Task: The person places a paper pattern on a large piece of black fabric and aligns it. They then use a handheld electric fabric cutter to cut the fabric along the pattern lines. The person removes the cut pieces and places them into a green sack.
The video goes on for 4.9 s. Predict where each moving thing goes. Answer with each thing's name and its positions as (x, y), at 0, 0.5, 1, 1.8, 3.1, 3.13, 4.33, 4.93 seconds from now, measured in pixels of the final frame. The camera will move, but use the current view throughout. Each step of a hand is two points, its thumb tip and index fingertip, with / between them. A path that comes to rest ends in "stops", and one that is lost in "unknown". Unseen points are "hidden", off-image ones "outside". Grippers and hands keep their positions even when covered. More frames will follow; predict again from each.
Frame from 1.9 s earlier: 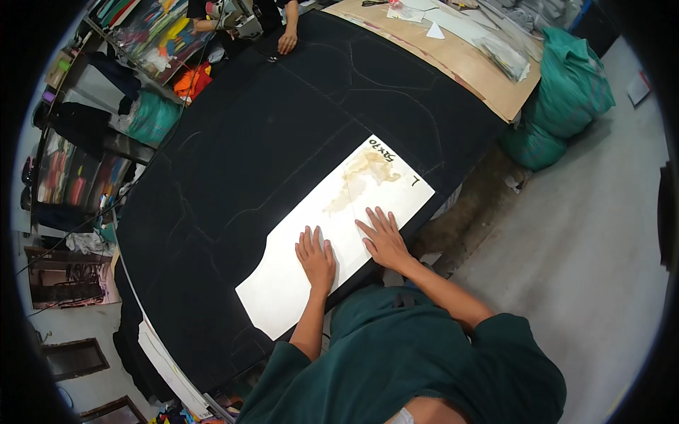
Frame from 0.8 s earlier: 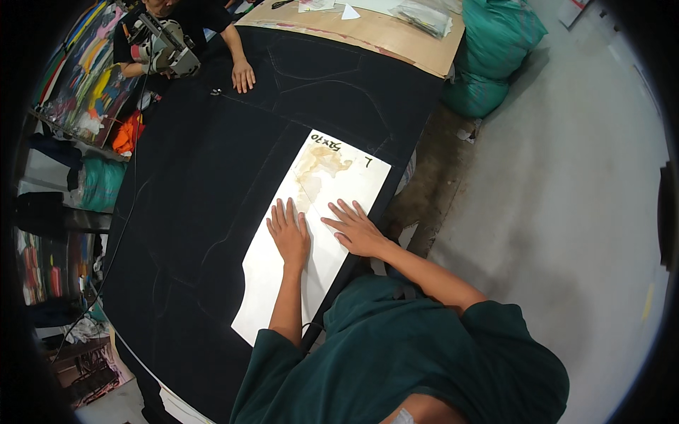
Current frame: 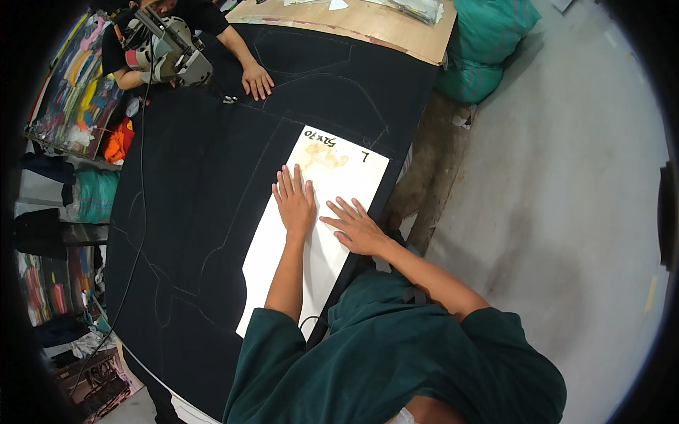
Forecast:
white paper pattern marked 52x70 L: (314, 225) (314, 225) (314, 225) (314, 225) (287, 255) (287, 255) (272, 250) (232, 283)

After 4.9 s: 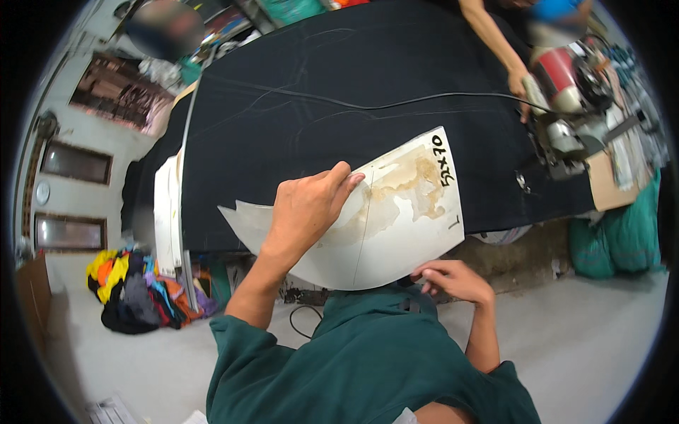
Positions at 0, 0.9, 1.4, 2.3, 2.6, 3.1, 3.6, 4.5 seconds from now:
white paper pattern marked 52x70 L: (361, 220) (146, 182) (135, 185) (154, 196) (165, 201) (165, 214) stops
left hand: (360, 180)/(340, 184) (117, 154)/(119, 158) (105, 168)/(105, 172) (131, 175)/(129, 176) (151, 191)/(141, 185) (175, 226)/(177, 223) (176, 237)/(188, 252) (198, 234)/(201, 235)
right hand: (428, 269)/(418, 268) (208, 215)/(211, 198) (279, 197)/(286, 189) (265, 192)/(269, 192) (270, 196)/(275, 197) (259, 198)/(266, 198) (255, 232)/(259, 228) (260, 257)/(261, 252)

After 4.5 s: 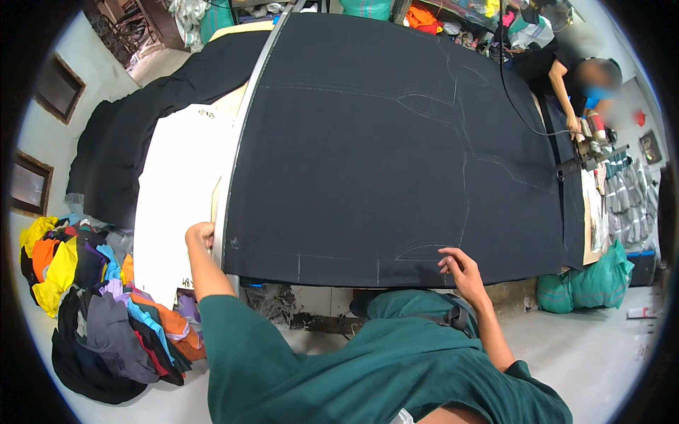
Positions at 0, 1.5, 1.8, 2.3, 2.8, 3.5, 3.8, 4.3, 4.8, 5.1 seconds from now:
small pale yellow chalk stick: hidden hidden hidden hidden (388, 122) (419, 104) stops
left hand: (224, 229)/(224, 231) (209, 228)/(209, 233) (206, 225)/(205, 232) (186, 214)/(186, 221) (376, 124)/(373, 124) (417, 172)/(411, 177) (414, 243)/(408, 253) (443, 254)/(437, 259) (527, 282)/(519, 286) (554, 266)/(552, 263)
right hand: (447, 257)/(438, 252) (441, 255)/(431, 248) (437, 256)/(428, 248) (440, 258)/(431, 250) (464, 291)/(458, 283) (415, 360)/(412, 356) (422, 335)/(419, 332) (439, 321)/(436, 318) (486, 322)/(483, 319) (538, 293)/(535, 290)

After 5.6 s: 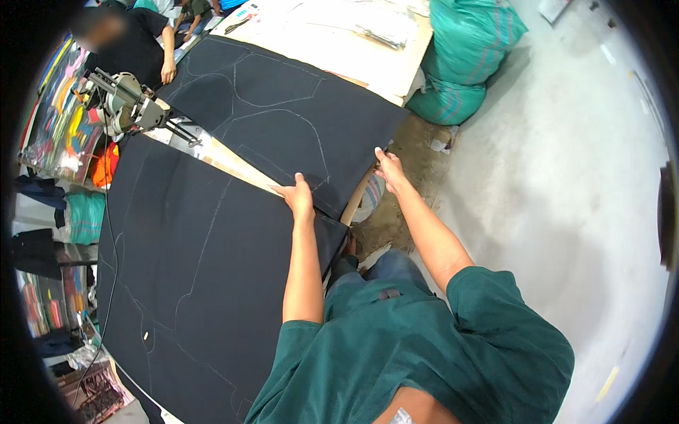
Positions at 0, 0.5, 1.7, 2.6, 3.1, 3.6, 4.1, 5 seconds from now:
narrow stack of chalk-marked black fabric: (276, 114) (275, 114) (293, 96) (308, 105) stops
left hand: (293, 176)/(267, 189) (288, 189)/(275, 200) (315, 174)/(299, 182) (339, 171)/(333, 172) (340, 172)/(341, 174) (348, 169)/(339, 168) (348, 166)/(340, 165) (348, 166)/(338, 162)
right hand: (373, 150)/(376, 154) (379, 121)/(388, 128) (384, 96)/(385, 97) (397, 154)/(389, 155) (355, 177)/(358, 175) stops

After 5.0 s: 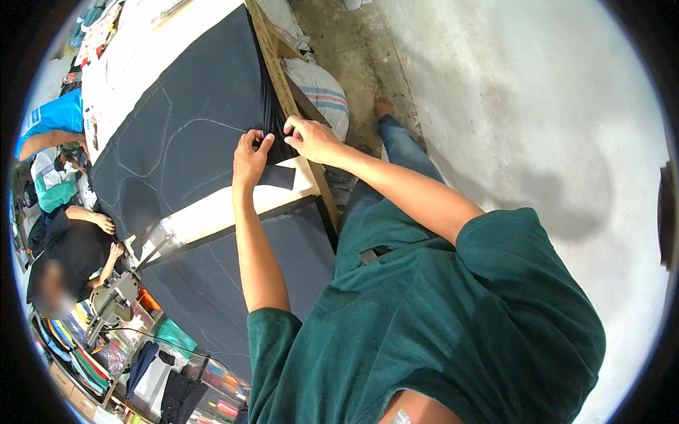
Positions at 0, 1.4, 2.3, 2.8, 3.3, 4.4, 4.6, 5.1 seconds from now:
loose black fabric strip: (278, 177) (278, 177) (278, 177) (278, 177) (278, 177) (278, 177) (278, 177) (284, 193)
left hand: (271, 135)/(262, 135) (266, 139)/(256, 137) (273, 135)/(254, 130) (280, 132)/(258, 128) (278, 133)/(253, 128) (279, 134)/(254, 127) (283, 133)/(254, 128) (288, 140)/(259, 130)
right hand: (288, 139)/(290, 133) (292, 140)/(296, 136) (300, 133)/(298, 130) (291, 162)/(283, 142) (297, 170)/(280, 149) (290, 144)/(290, 136) (289, 157)/(290, 147) (285, 207)/(290, 204)

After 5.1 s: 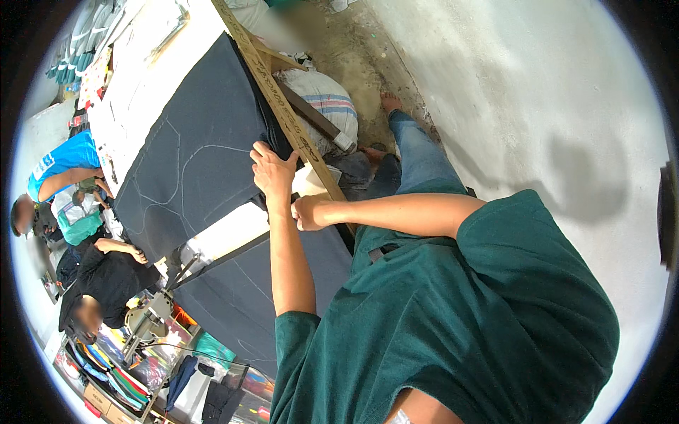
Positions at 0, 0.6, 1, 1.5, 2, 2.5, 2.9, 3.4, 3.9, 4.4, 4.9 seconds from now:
loose black fabric strip: (294, 204) (293, 202) (293, 200) (289, 204) (294, 193) (294, 193) (289, 209) (290, 185) (291, 175) (293, 180) (276, 195)
left hand: (294, 151)/(265, 147) (281, 158)/(256, 151) (279, 159)/(253, 157) (286, 163)/(248, 159) (278, 162)/(250, 161) (258, 175)/(241, 176) (263, 200)/(269, 206) (273, 185)/(285, 179) (285, 171)/(286, 171) (289, 177)/(296, 182) (271, 186)/(291, 189)
right hand: (301, 216)/(306, 212) (298, 166)/(302, 153) (299, 185)/(299, 179) (302, 213)/(298, 207) (300, 180)/(290, 163) (297, 179)/(289, 174) (308, 199)/(305, 198) (281, 183)/(277, 180) (284, 139)/(278, 142) (260, 150)/(239, 136) (264, 151)/(241, 140)

